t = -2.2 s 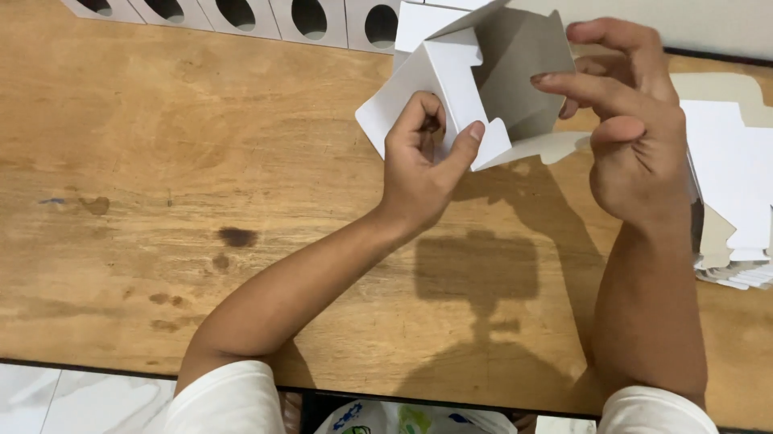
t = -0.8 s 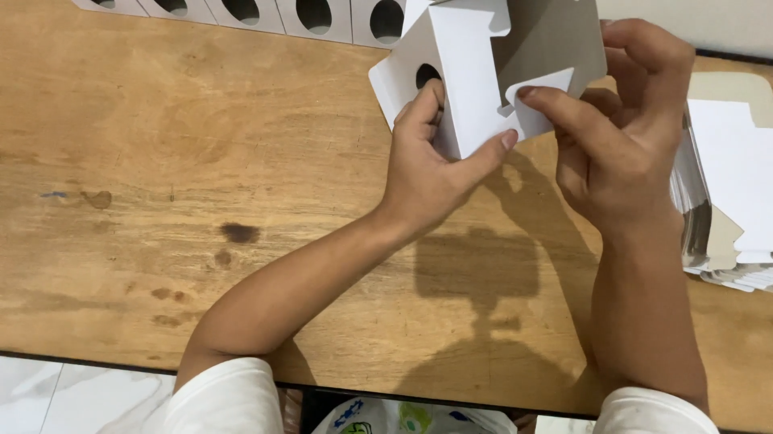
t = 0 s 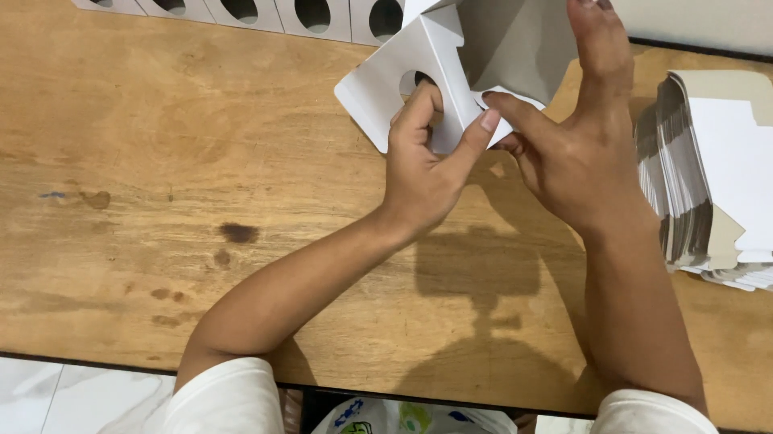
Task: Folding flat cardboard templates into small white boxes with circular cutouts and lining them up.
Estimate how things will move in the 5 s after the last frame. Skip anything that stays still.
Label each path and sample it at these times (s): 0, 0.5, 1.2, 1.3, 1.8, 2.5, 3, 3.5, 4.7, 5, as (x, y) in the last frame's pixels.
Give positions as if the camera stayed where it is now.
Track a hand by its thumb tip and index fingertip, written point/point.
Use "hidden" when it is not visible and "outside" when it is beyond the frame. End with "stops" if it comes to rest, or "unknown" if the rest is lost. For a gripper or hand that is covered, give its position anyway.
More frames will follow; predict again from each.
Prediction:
white cardboard box with circular cutout: (465, 70) (500, 62) (512, 80) (508, 82) (515, 76) (509, 73) (509, 73) (564, 108) (462, 173) (497, 198)
left hand: (490, 112)/(462, 129) (503, 146)/(492, 102) (526, 183)/(493, 142) (532, 186)/(489, 148) (526, 180)/(494, 140) (520, 166)/(476, 142) (512, 170)/(492, 131) (495, 224)/(477, 224) (459, 165)/(425, 133) (451, 173)/(484, 134)
right hand: (489, 123)/(488, 88) (549, 93)/(532, 106) (545, 164)/(531, 159) (562, 142)/(540, 166) (633, 103)/(569, 136) (603, 91)/(601, 117) (617, 81)/(627, 76) (660, 54)/(671, 44) (494, 164)/(472, 181) (563, 137)/(537, 145)

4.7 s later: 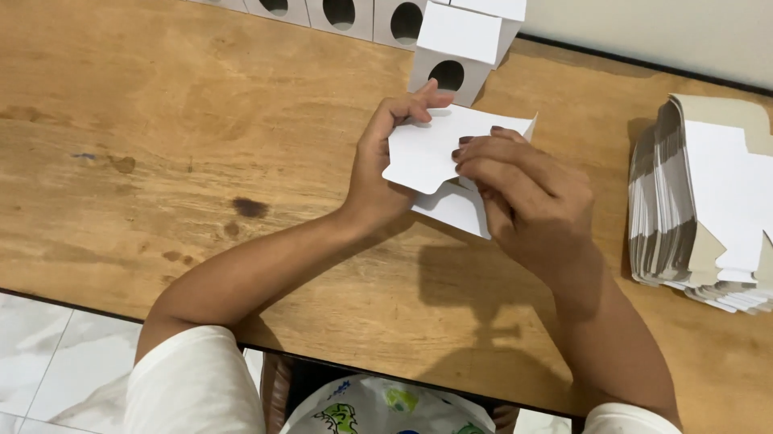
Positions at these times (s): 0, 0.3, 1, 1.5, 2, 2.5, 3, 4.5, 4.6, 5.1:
white cardboard box with circular cutout: (457, 163) (488, 190) (458, 119) (467, 127) (469, 125) (466, 115) (455, 116) (456, 128) (454, 126) (451, 120)
left hand: (455, 156)/(427, 124) (449, 166)/(481, 132) (395, 125)/(397, 83) (437, 169)/(417, 89) (428, 158)/(414, 97) (433, 161)/(414, 128) (419, 144)/(401, 123) (462, 192)/(398, 73) (466, 201)/(405, 79) (464, 188)/(392, 78)
right hand: (486, 156)/(464, 169) (551, 137)/(526, 142) (470, 161)/(526, 114) (456, 165)/(530, 82) (455, 169)/(508, 92) (456, 160)/(501, 91) (447, 162)/(492, 90) (502, 141)/(486, 156) (501, 151)/(480, 167) (473, 157)/(475, 162)

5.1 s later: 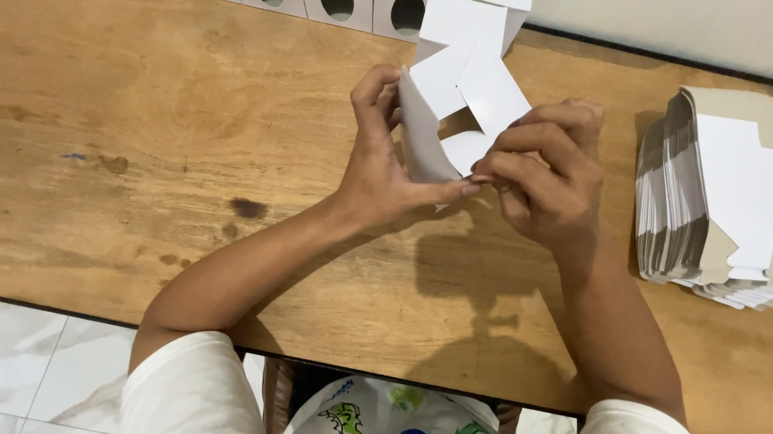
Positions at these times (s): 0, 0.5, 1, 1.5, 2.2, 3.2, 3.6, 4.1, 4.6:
white cardboard box with circular cutout: (461, 118) (465, 114) (467, 92) (511, 144) (482, 142) (471, 138) (472, 132) (467, 134) (461, 127)
left hand: (474, 189)/(400, 73) (470, 197)/(386, 78) (437, 146)/(413, 99) (460, 201)/(460, 144) (452, 191)/(434, 167) (455, 203)/(437, 183) (446, 187)/(427, 161) (459, 199)/(441, 171) (456, 188)/(432, 158)
right hand: (485, 156)/(486, 162) (570, 132)/(544, 149) (531, 111)/(538, 85) (501, 187)/(490, 149) (474, 227)/(510, 189) (486, 192)/(495, 190) (492, 191)/(540, 141) (487, 189)/(506, 168) (480, 186)/(495, 159)

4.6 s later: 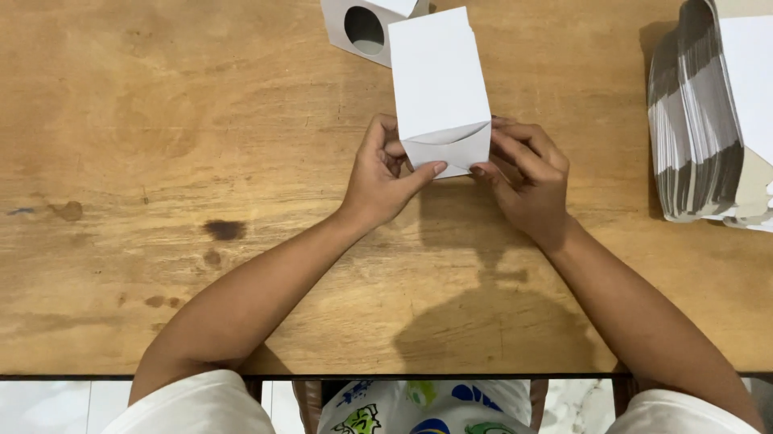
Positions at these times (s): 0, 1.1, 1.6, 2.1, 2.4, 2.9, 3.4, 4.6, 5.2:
white cardboard box with circular cutout: (441, 96) (462, 111) (469, 115) (477, 119) (474, 118) (471, 118) (465, 107) (485, 126) (445, 117)
left hand: (448, 168)/(414, 138) (447, 186)/(429, 164) (435, 183)/(428, 164) (445, 189)/(436, 170) (445, 191)/(434, 171) (448, 195)/(437, 170) (442, 179)/(425, 155) (445, 186)/(445, 170) (444, 182)/(413, 146)
right hand: (474, 160)/(486, 127) (465, 177)/(506, 193) (468, 180)/(512, 200) (463, 198)/(510, 199) (483, 192)/(510, 192) (477, 185)/(518, 199) (460, 184)/(494, 197) (502, 172)/(553, 106) (465, 181)/(488, 151)

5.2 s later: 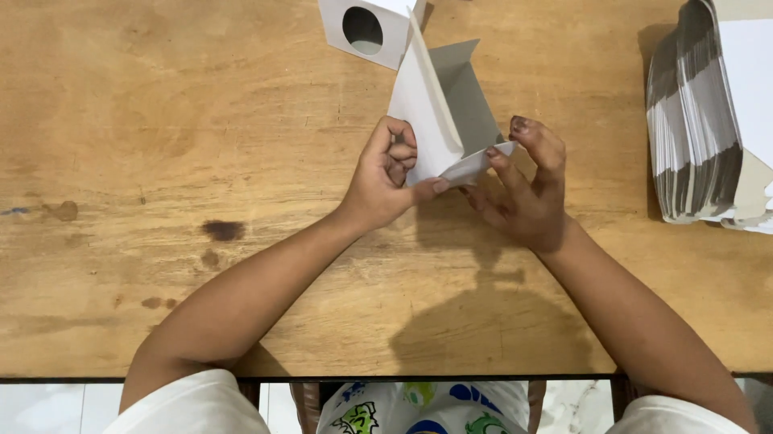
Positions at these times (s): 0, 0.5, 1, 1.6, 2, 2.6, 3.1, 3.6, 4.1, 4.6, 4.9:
white cardboard box with circular cutout: (444, 118) (441, 117) (455, 133) (452, 129) (452, 128) (453, 130) (452, 120) (446, 120) (448, 120) (449, 120) (461, 173)
left hand: (444, 183)/(412, 146) (451, 186)/(414, 142) (468, 211)/(427, 155) (461, 203)/(422, 158) (463, 203)/(426, 157) (467, 208)/(432, 165) (461, 194)/(425, 154) (457, 192)/(421, 155) (460, 191)/(422, 157) (447, 174)/(413, 145) (405, 145)/(436, 149)
right hand: (464, 182)/(488, 152) (452, 181)/(464, 133) (466, 193)/(463, 163) (462, 190)/(464, 171) (481, 174)/(481, 183) (465, 184)/(469, 188) (496, 164)/(502, 159) (477, 164)/(485, 165) (461, 171)/(462, 162) (533, 150)/(521, 119) (557, 148)/(542, 124)

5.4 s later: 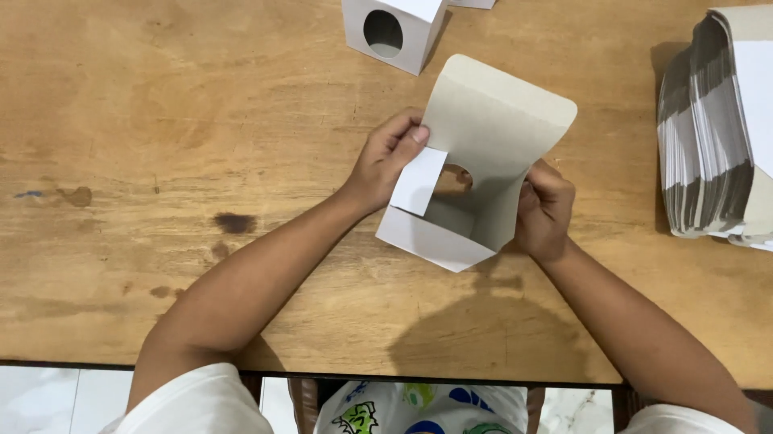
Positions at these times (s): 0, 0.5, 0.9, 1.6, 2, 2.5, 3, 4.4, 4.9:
white cardboard box with circular cutout: (465, 187) (478, 183) (500, 153) (497, 155) (495, 154) (494, 153) (494, 151) (506, 179) (485, 149)
left hand: (421, 127)/(443, 128) (379, 94)/(382, 94) (498, 273)/(517, 217) (488, 218)/(493, 191) (490, 217)/(490, 199) (493, 217)/(488, 204) (494, 220)/(490, 199) (464, 198)/(453, 154) (454, 185)/(424, 83)
right hand: (520, 180)/(493, 183) (528, 191)/(536, 185) (550, 188)/(600, 171) (529, 196)/(531, 185) (533, 188)/(528, 189) (521, 190)/(513, 195) (503, 195)/(500, 194) (557, 191)/(562, 164) (541, 157)/(576, 109)

